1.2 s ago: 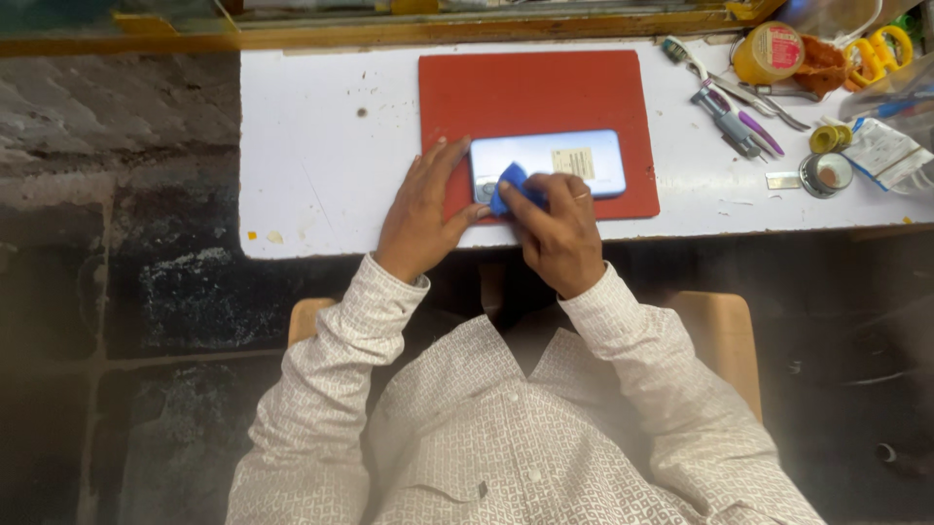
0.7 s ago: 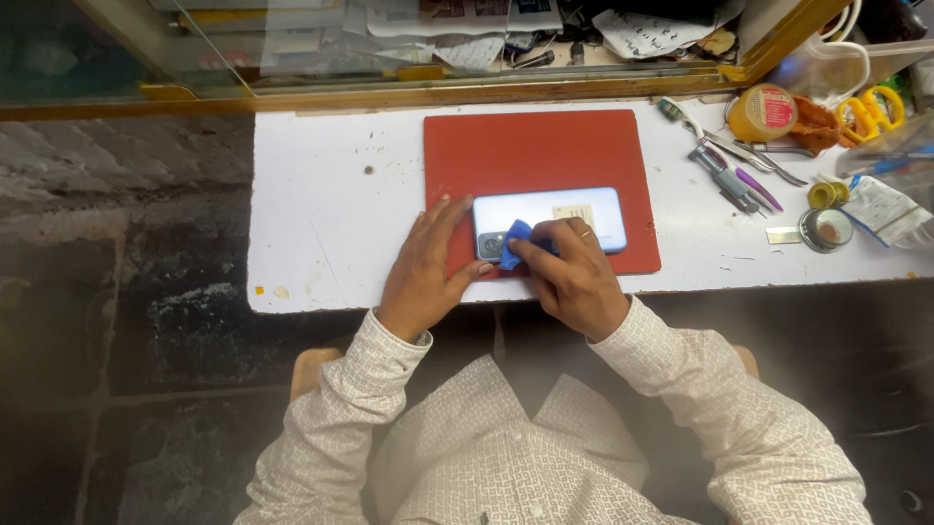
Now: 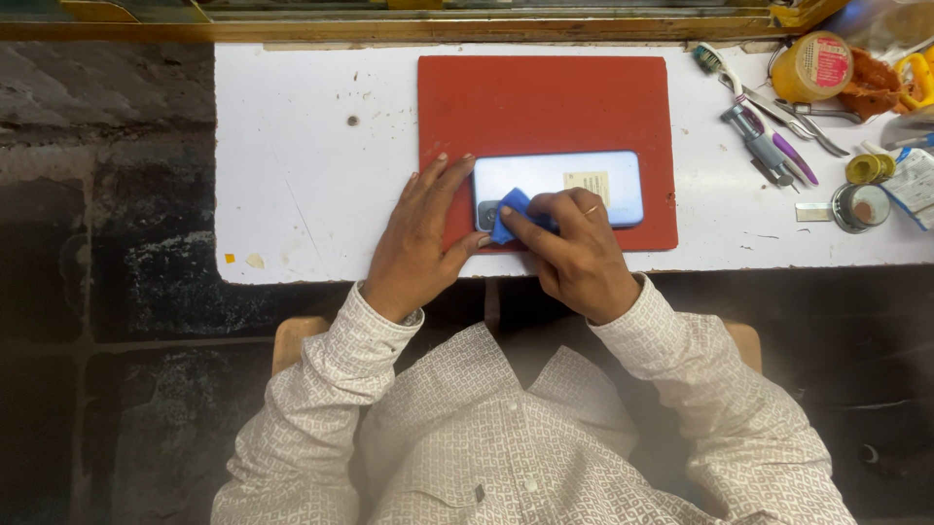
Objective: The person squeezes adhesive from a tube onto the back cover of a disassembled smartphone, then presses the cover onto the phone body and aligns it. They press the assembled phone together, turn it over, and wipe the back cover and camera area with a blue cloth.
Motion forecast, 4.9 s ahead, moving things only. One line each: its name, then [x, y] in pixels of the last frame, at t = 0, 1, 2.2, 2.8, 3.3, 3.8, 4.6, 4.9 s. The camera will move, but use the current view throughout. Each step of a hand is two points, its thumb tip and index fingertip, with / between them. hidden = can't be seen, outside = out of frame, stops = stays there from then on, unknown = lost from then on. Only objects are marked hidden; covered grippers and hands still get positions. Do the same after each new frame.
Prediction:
blue cloth: [512, 214] [534, 202] [512, 216] [484, 161] [475, 173] [615, 156] [575, 155] [586, 163]
right hand: [532, 243]/[507, 214] [533, 235]/[523, 201] [504, 296]/[495, 222] [453, 261]/[486, 145] [448, 261]/[481, 156] [548, 226]/[625, 144] [511, 219]/[576, 128] [513, 233]/[586, 149]

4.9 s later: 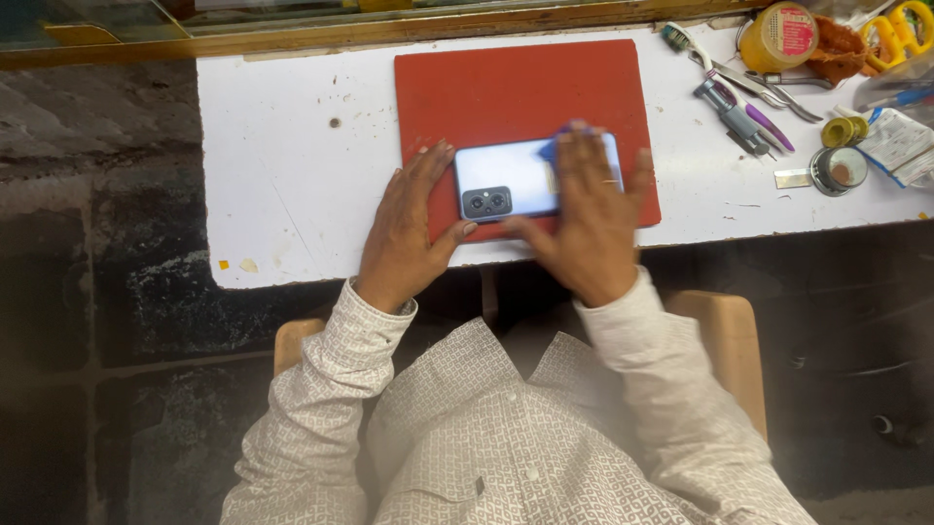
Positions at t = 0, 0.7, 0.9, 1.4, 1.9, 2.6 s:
blue cloth: [566, 149] [592, 157] [582, 167] [557, 192] [613, 198] [599, 211]
left hand: [476, 228]/[447, 148] [489, 235]/[470, 168] [506, 238]/[470, 172] [504, 237]/[475, 171] [494, 234]/[475, 171] [488, 227]/[473, 170]
right hand: [500, 223]/[565, 135] [537, 226]/[595, 148] unknown

